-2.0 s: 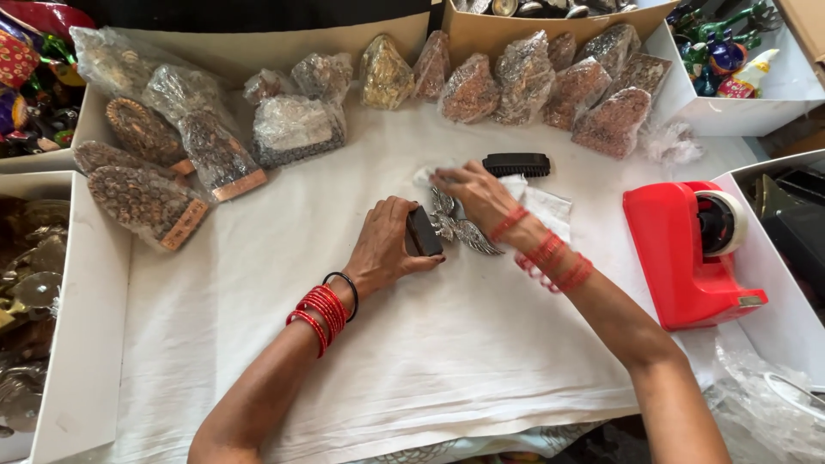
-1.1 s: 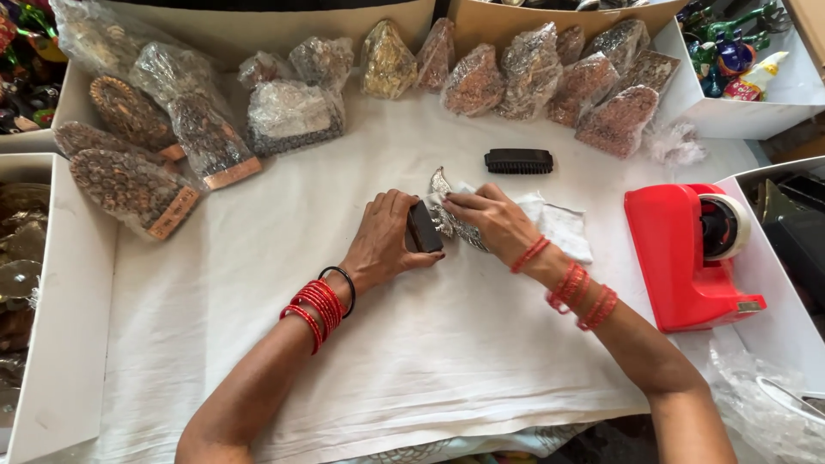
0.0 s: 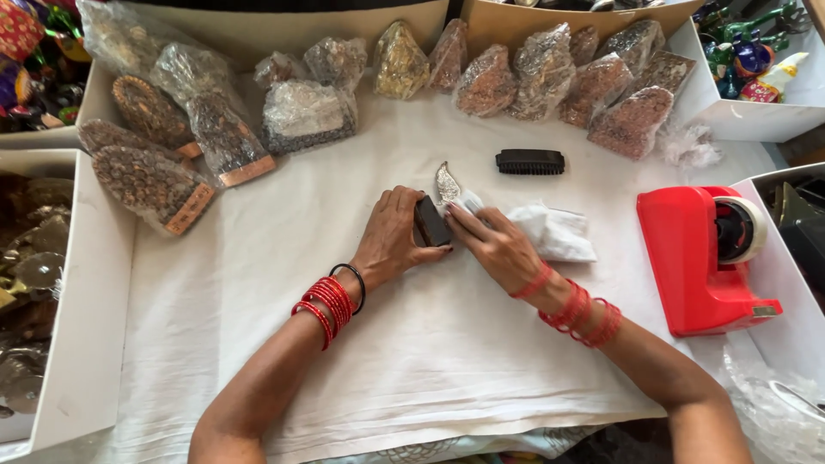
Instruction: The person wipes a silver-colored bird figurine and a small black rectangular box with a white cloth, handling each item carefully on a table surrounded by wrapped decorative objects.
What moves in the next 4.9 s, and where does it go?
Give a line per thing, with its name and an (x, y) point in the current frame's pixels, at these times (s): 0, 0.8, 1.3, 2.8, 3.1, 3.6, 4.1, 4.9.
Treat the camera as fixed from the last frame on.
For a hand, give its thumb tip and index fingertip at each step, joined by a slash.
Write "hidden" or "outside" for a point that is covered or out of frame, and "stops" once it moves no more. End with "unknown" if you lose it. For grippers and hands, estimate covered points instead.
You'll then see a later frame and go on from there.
silver bird figurine on a black rectangular base: (442, 215) (442, 215) (444, 216) (436, 217) (441, 233) (441, 231) (445, 222) (458, 220)
white cloth: (541, 231) (546, 234) (545, 236) (537, 225) (523, 232) (522, 234) (532, 236) (547, 221)
left hand: (445, 251)/(422, 200) (445, 254)/(425, 200) (446, 256)/(426, 202) (443, 253)/(421, 199) (444, 260)/(423, 207) (437, 266)/(430, 198) (433, 257)/(428, 200) (457, 252)/(444, 199)
right hand: (477, 236)/(451, 211) (485, 247)/(453, 224) (491, 246)/(455, 217) (479, 224)/(441, 203) (469, 238)/(439, 212) (456, 222)/(431, 200) (480, 238)/(451, 224) (487, 221)/(458, 196)

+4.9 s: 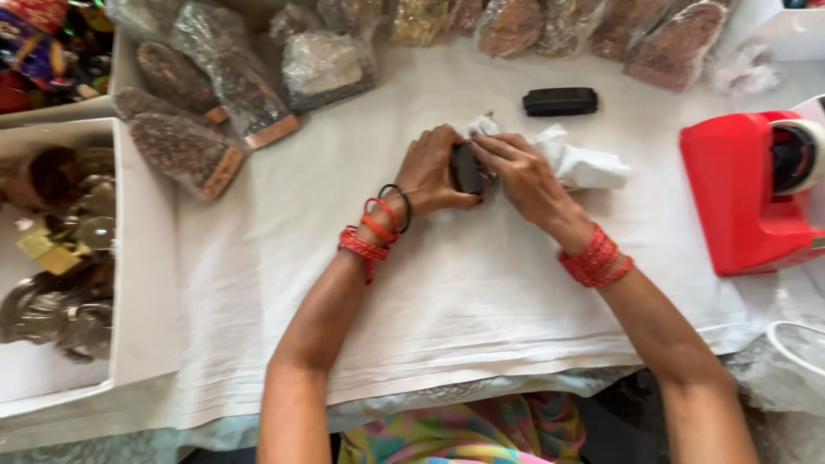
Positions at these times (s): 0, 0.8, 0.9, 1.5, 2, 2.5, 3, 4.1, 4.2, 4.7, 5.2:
white cloth: (570, 161) (584, 169) (588, 173) (574, 161) (568, 140) (565, 137) (576, 149) (573, 160) (573, 159) (575, 159) (572, 143)
right hand: (506, 166)/(475, 141) (526, 192)/(500, 166) (535, 204)/(509, 180) (531, 196)/(500, 168) (506, 167)/(481, 139) (494, 155)/(472, 126) (519, 173)/(494, 147) (518, 190)/(490, 167) (516, 190)/(489, 170) (533, 195)/(503, 165) (513, 174)/(487, 148)

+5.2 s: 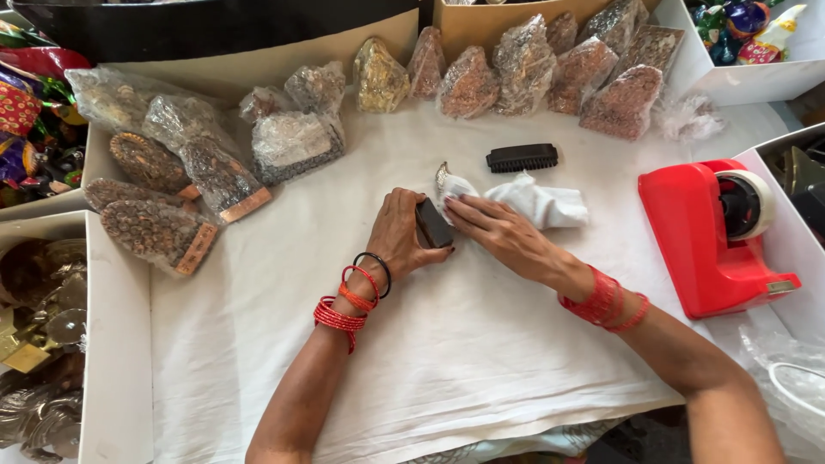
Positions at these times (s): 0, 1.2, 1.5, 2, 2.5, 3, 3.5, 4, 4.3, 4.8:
silver bird figurine on a black rectangular base: (440, 217) (438, 218) (452, 220) (451, 217) (438, 212) (417, 204) (396, 195) (401, 192) (397, 191) (395, 185)
white cloth: (531, 202) (524, 198) (537, 206) (552, 215) (542, 194) (520, 185) (490, 169) (495, 166) (479, 157) (486, 160)
left hand: (447, 252)/(422, 198) (446, 253)/(423, 199) (448, 256)/(425, 203) (448, 254)/(422, 201) (442, 245)/(416, 197) (429, 232)/(398, 187) (415, 222)/(383, 174) (417, 223)/(385, 172) (416, 220)/(384, 170) (411, 217)/(380, 167)
right hand: (479, 235)/(451, 212) (472, 225)/(443, 206) (512, 239)/(483, 229) (506, 246)/(485, 240) (481, 226)/(463, 221) (460, 211)/(440, 208) (429, 193)/(412, 189) (445, 203)/(430, 198) (416, 171)/(402, 169) (433, 183)/(420, 180)

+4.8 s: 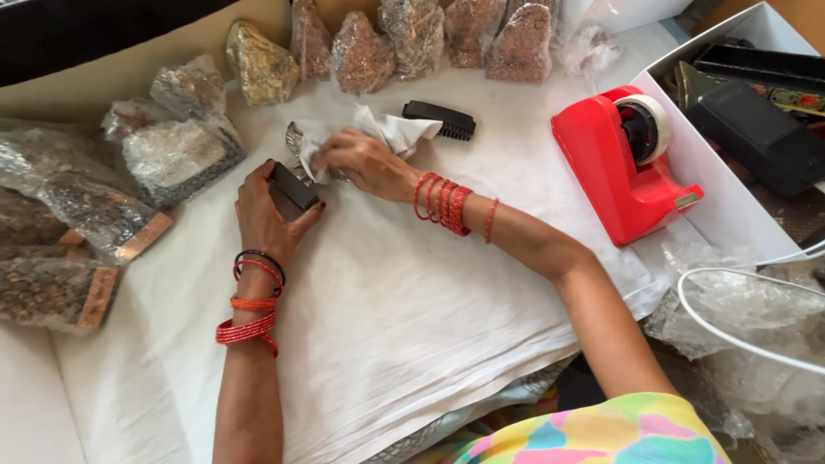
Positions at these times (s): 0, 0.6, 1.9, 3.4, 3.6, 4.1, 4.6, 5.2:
silver bird figurine on a black rectangular base: (299, 178) (315, 176) (305, 175) (320, 176) (320, 174) (312, 169) (324, 179) (342, 200)
white cloth: (384, 134) (403, 141) (357, 72) (321, 133) (372, 154) (350, 155) (373, 153) (393, 152)
left hand: (320, 209)/(271, 163) (341, 209)/(298, 162) outside (337, 209)/(286, 156) (343, 208)/(299, 156) (335, 211)/(286, 153) (338, 212)/(302, 153) (352, 243)/(295, 169)
right hand: (334, 168)/(319, 168) (354, 184)/(339, 178) (371, 26)/(362, 0) (335, 139)/(320, 127) (344, 197)/(331, 182) (326, 191)/(323, 189) (328, 169)/(319, 168) (379, 185)/(371, 176)

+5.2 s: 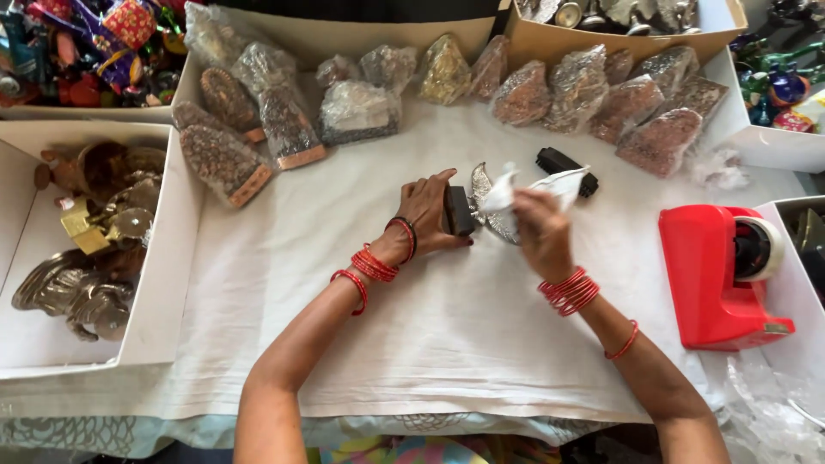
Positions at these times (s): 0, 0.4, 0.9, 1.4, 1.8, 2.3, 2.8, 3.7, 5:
silver bird figurine on a black rectangular base: (477, 210) (466, 213) (466, 216) (475, 207) (483, 216) (451, 173) (474, 178) (486, 181) (493, 188)
white cloth: (539, 188) (533, 181) (541, 202) (549, 223) (554, 200) (563, 154) (530, 208) (529, 217) (531, 223)
left hand: (468, 247)/(452, 170) (473, 246)/(441, 161) (471, 251)/(444, 162) (472, 249)/(448, 159) (481, 251)/(473, 173) (434, 174)/(432, 151) (442, 189)/(446, 178) (459, 213)/(438, 181) (464, 217)/(442, 171)
right hand: (513, 210)/(510, 201) (475, 194)/(457, 183) (480, 213)/(466, 204) (487, 241)/(474, 230) (497, 191)/(475, 173) (577, 143)/(583, 121) (474, 214)/(458, 195) (454, 212)/(443, 187) (468, 223)/(449, 195)

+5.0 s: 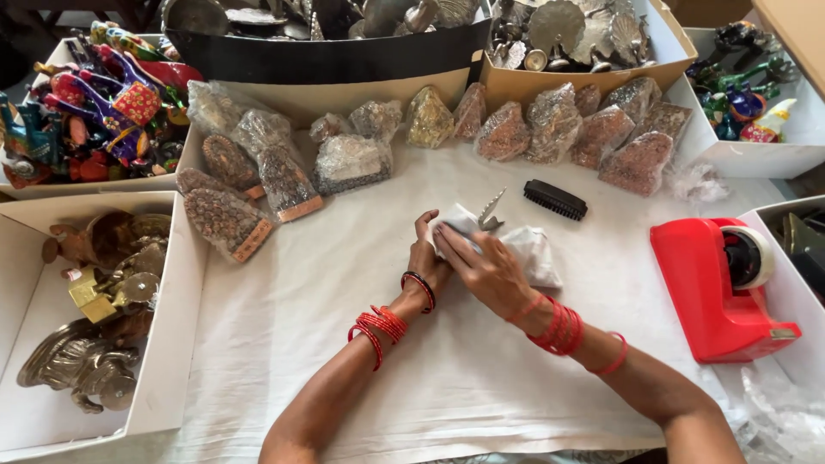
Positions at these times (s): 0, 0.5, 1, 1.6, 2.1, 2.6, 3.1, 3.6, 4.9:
silver bird figurine on a black rectangular base: (482, 222) (466, 204) (452, 223) (451, 218) (453, 218) (453, 224) (454, 222) (453, 214) (452, 215)
white cloth: (521, 251) (526, 245) (532, 253) (526, 238) (528, 239) (545, 259) (541, 260) (531, 245) (532, 248)
right hand: (461, 257)/(441, 232) (468, 251)/(441, 221) (477, 259)/(449, 230) (456, 241)/(430, 213) (456, 239)/(436, 212) (486, 262)/(460, 233) (491, 267)/(465, 235) (459, 242)/(439, 210) (460, 241)/(439, 209)

